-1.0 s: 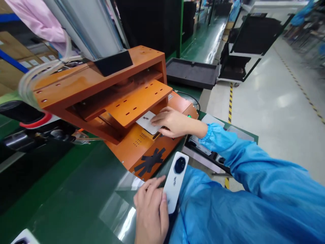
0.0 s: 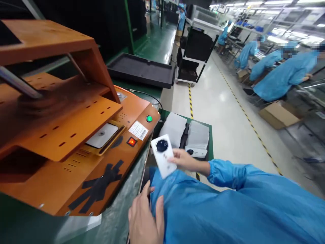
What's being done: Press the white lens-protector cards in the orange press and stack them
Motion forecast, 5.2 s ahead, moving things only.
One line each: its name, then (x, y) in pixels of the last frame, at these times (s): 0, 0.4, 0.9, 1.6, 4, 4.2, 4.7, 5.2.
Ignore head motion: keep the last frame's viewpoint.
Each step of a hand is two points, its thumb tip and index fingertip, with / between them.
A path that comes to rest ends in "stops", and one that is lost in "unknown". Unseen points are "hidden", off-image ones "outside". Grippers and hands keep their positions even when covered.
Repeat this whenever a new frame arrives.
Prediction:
white card with black lens: (164, 155) (194, 152) hidden hidden hidden hidden hidden hidden
left hand: (157, 199)/(151, 185) (166, 211)/(168, 203) outside outside unknown
right hand: (168, 159)/(167, 158) (200, 153)/(199, 153) (170, 179)/(174, 178) outside outside outside outside outside

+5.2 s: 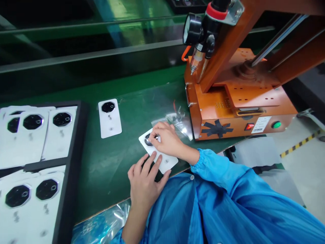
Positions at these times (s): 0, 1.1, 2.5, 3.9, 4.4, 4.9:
white card with black lens: hidden hidden (264, 114) (276, 102) (223, 169) (229, 162)
white card with black lens: (158, 150) (158, 150) (222, 162) (297, 130) (253, 99) (254, 102)
right hand: (151, 138)/(152, 141) (154, 135)/(155, 137) (241, 185)/(227, 177) (293, 153)/(286, 143) (255, 106)/(241, 102) unknown

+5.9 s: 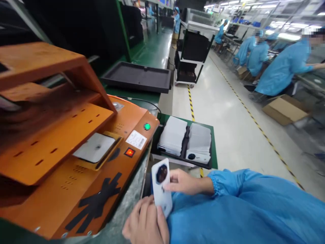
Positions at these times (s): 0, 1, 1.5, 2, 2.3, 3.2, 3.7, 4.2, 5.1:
left hand: (156, 211)/(156, 202) outside outside outside outside outside outside outside unknown

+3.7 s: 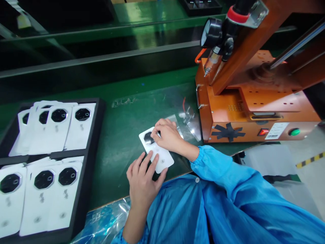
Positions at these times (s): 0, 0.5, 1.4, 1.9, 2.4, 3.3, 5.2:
white card with black lens: (156, 150) (156, 150) (156, 151) (149, 161) (226, 178) (310, 166) (306, 162)
left hand: (162, 168)/(159, 157) (162, 169)/(160, 156) (152, 183)/(134, 166) unknown
right hand: (153, 135)/(154, 138) (154, 133)/(155, 137) (155, 147)/(158, 144) (157, 184)/(156, 178) (259, 214)/(240, 202) (315, 199)/(301, 186) (311, 190)/(305, 180)

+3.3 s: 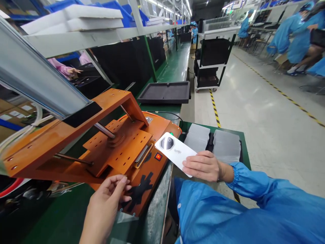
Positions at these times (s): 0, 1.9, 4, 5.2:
white card with black lens: (142, 153) (142, 153) (163, 231) (192, 182)
white card with black lens: (178, 152) (176, 152) hidden (140, 154)
left hand: (130, 176)/(125, 178) (129, 160)/(124, 165) (151, 237)/(156, 239) (189, 193)/(187, 191)

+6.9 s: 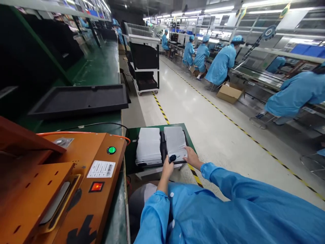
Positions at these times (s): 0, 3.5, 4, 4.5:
black tray of stacked white cards: (162, 146) (211, 85) (200, 77) (190, 66)
right hand: (184, 157)/(184, 147) (209, 94)/(208, 101) (205, 86)/(205, 92) (191, 74)/(192, 79)

